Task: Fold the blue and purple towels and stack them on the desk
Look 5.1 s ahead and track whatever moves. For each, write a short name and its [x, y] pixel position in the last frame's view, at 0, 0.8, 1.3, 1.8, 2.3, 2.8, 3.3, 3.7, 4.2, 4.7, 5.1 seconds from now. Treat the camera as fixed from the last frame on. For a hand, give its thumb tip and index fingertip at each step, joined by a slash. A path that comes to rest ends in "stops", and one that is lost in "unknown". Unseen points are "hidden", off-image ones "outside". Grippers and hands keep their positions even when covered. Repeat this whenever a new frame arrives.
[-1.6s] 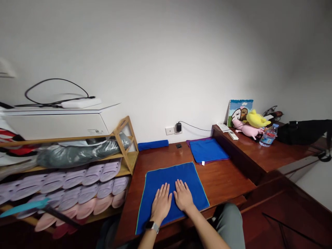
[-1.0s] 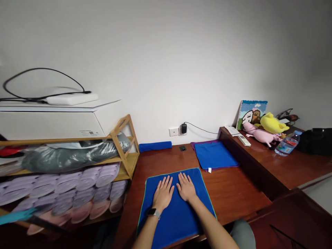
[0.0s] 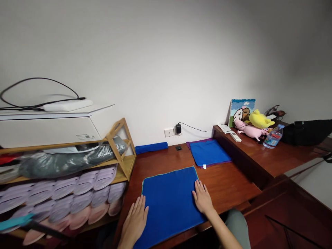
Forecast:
blue towel with green trim: [170, 204] [171, 205] [169, 206] [170, 204] [164, 206] [177, 203] [184, 190] [208, 175] [206, 156] [210, 157] [209, 158]
left hand: [148, 206]/[147, 194] [159, 191]/[156, 182] [145, 207]/[141, 195] [156, 187]/[153, 179] [141, 201]/[136, 193] [164, 181]/[162, 181] [180, 165]/[175, 167] [190, 153]/[187, 155] [193, 145]/[193, 143] [178, 160]/[179, 158] [149, 172]/[151, 170]
right hand: [192, 190]/[193, 180] [185, 179]/[186, 171] [194, 190]/[196, 181] [182, 177]/[182, 170] [188, 195]/[187, 186] [214, 186]/[215, 189] [209, 182]/[210, 186] [232, 155]/[228, 155] [212, 147]/[211, 144] [210, 155]/[209, 152] [173, 158]/[170, 159]

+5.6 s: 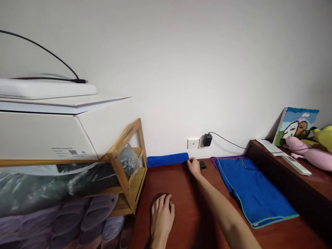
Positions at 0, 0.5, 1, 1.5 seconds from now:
long blue towel: [168, 160] [206, 188] outside outside
left hand: [168, 203]/[171, 196] [174, 202]/[175, 196] [203, 213]/[199, 188] outside/[221, 221]
right hand: [189, 160]/[188, 160] [194, 143]/[195, 148] [210, 190]/[213, 183] [255, 177]/[246, 173]

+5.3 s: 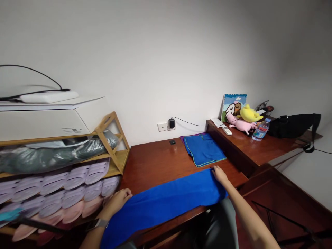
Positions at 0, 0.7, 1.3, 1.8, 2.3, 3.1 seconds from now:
long blue towel: [169, 201] [154, 181] [167, 193] [167, 186] [170, 191] [169, 193]
right hand: [213, 170]/[211, 169] [254, 158]/[251, 155] [210, 157]/[209, 154] [207, 176]/[206, 170] [220, 182]/[219, 174] [199, 171]/[199, 164]

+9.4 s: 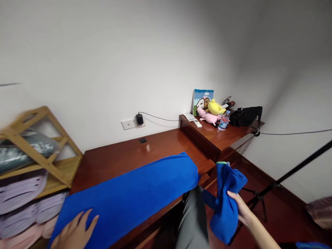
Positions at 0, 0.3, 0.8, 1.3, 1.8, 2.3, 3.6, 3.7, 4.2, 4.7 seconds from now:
blue towel with green trim: [226, 201] [169, 190] [104, 151] stops
long blue towel: [130, 197] [128, 205] [138, 195] [137, 202] [141, 196] [141, 191] [144, 193] [144, 189] [142, 188] [148, 192]
left hand: [91, 215]/[90, 210] [89, 218]/[90, 210] [87, 226]/[90, 214] [91, 219]/[92, 205] [94, 199]/[93, 189] [93, 206]/[92, 194] [95, 201]/[96, 189] [95, 202]/[96, 191] [90, 205]/[96, 196] [99, 195]/[96, 186]
right hand: [227, 191]/[222, 189] [167, 166]/[159, 170] [117, 144]/[117, 148] [174, 173]/[175, 166] [176, 167]/[177, 160] [178, 169]/[179, 162] [101, 197]/[103, 185] [96, 197]/[98, 186] [175, 156]/[177, 151] [183, 156]/[185, 151]

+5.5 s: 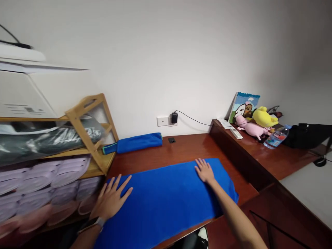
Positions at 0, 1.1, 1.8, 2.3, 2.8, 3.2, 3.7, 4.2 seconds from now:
long blue towel: [165, 201] [175, 203] [170, 202] [169, 198] [180, 196] [180, 196] [180, 196] [172, 200]
left hand: [130, 188]/[129, 176] [131, 191]/[130, 178] [131, 188]/[129, 176] [130, 188]/[128, 176] [141, 187]/[146, 182] [155, 195]/[156, 186] [172, 196]/[173, 181] [121, 194]/[122, 183]
right hand: [196, 166]/[197, 160] [205, 162]/[206, 156] [202, 164]/[204, 158] [207, 163]/[210, 158] unknown

